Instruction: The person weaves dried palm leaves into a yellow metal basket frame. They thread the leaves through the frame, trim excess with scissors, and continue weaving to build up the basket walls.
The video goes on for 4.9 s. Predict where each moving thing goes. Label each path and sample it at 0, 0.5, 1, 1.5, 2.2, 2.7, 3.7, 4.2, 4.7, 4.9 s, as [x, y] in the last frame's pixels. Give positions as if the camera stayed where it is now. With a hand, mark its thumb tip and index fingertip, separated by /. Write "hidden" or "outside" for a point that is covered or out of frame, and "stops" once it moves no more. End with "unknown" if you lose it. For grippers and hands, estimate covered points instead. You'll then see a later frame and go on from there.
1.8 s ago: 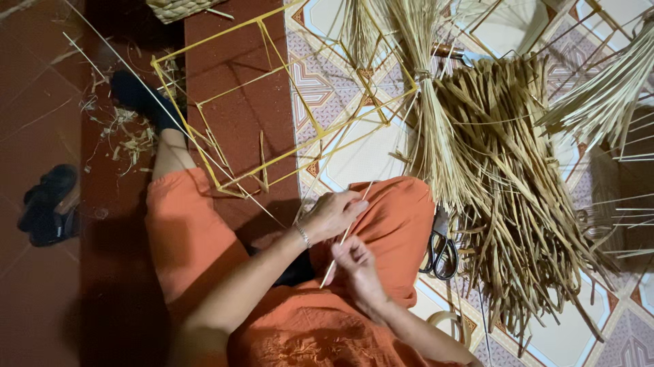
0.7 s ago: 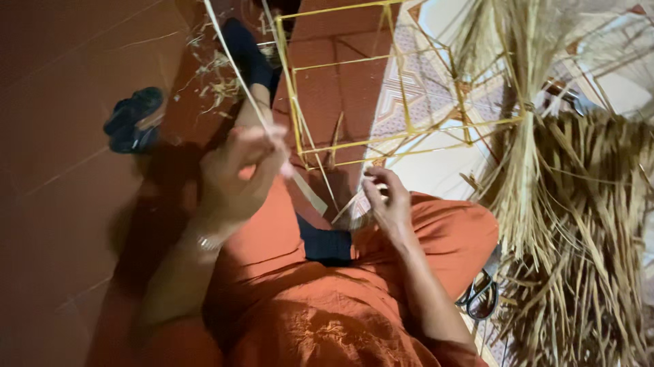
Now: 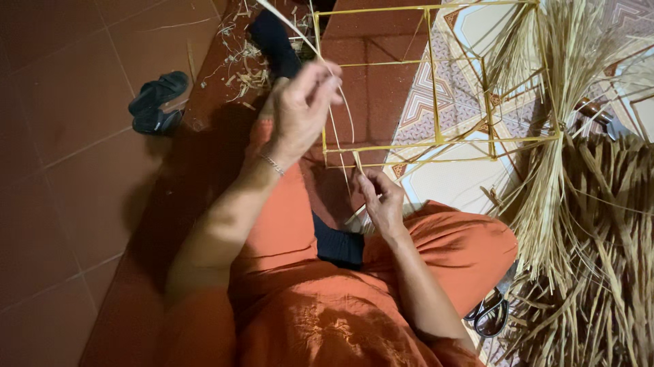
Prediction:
thin pale palm strip: [314, 51] [343, 84] [347, 88] [356, 130] [350, 123] [343, 109] [339, 106] [353, 97] [364, 114] [363, 118]
flat tan dried leaf: [360, 168] [365, 172] [385, 194] [376, 104] [350, 99] [345, 176] [368, 159] [365, 137] [367, 147] [366, 161]
left hand: [334, 81]/[337, 73] [349, 133]/[349, 129] [350, 137]/[352, 133] [354, 143]/[357, 137] [356, 147]/[357, 143] [353, 147]/[354, 146] [350, 152]/[358, 136] [357, 149]/[353, 137] [356, 149]/[358, 151] [354, 150]/[359, 150]
right hand: [361, 178]/[363, 175] [373, 185]/[377, 188] [388, 150]/[381, 151] [402, 107]/[386, 107] [357, 174]/[358, 176] [359, 170]/[362, 170] [369, 163]/[374, 154] [374, 127]/[382, 123] [372, 145]/[380, 144] [367, 166]/[377, 159]

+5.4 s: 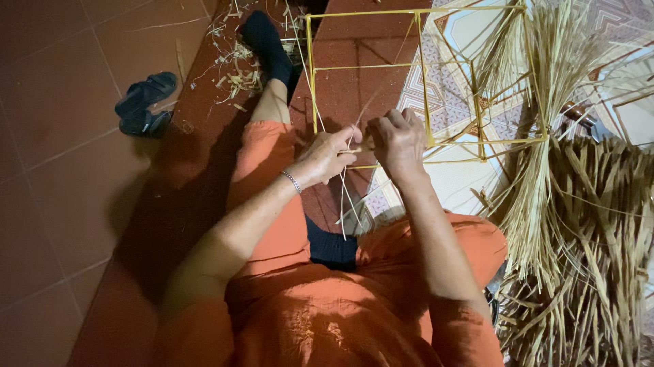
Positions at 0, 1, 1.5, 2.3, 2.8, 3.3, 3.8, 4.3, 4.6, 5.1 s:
thin pale palm strip: hidden hidden hidden hidden [499, 209] [370, 235] [341, 230] [296, 101] [340, 66] [369, 87]
flat tan dried leaf: [364, 147] [359, 165] [372, 168] [368, 177] [368, 177] [368, 177] [368, 177] [366, 173] stops
left hand: [352, 157]/[356, 144] [350, 156]/[352, 140] [355, 156]/[364, 146] [349, 154]/[363, 149] [350, 153]/[364, 149] [389, 211]/[386, 204] [339, 241]/[350, 225] [323, 158]/[317, 148] [359, 102]/[354, 102] [368, 135]/[361, 132]
right hand: [372, 130]/[372, 124] [358, 175]/[363, 170] [368, 174]/[372, 173] [490, 215]/[504, 211] [482, 223]/[479, 216] [342, 252]/[345, 249] [358, 223]/[360, 214] [366, 174]/[368, 171] [365, 175]/[365, 174] [365, 174]/[361, 174]

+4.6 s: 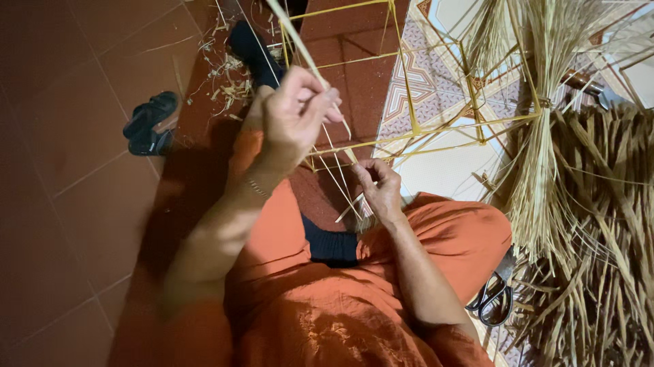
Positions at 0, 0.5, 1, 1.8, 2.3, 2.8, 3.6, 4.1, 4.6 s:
thin pale palm strip: [309, 59] [348, 77] [337, 81] [334, 100] [329, 87] [326, 76] [315, 93] [335, 91] [314, 89]
flat tan dried leaf: [356, 163] [356, 162] [356, 161] [361, 155] [385, 170] [370, 155] [386, 108] [352, 112] [348, 169]
left hand: [333, 93]/[327, 94] [354, 126]/[347, 124] [346, 126]/[341, 124] [341, 132]/[335, 128] [344, 141]/[342, 131] [344, 141]/[341, 130] [346, 146]/[349, 142] [346, 142]/[346, 145] [342, 143]/[339, 143]
right hand: [357, 167]/[358, 166] [358, 165]/[355, 166] [362, 165]/[362, 168] [378, 160]/[378, 168] [379, 136]/[368, 133] [374, 123]/[361, 120] [352, 163]/[352, 159] [352, 164]/[356, 165] [339, 163]/[338, 164]

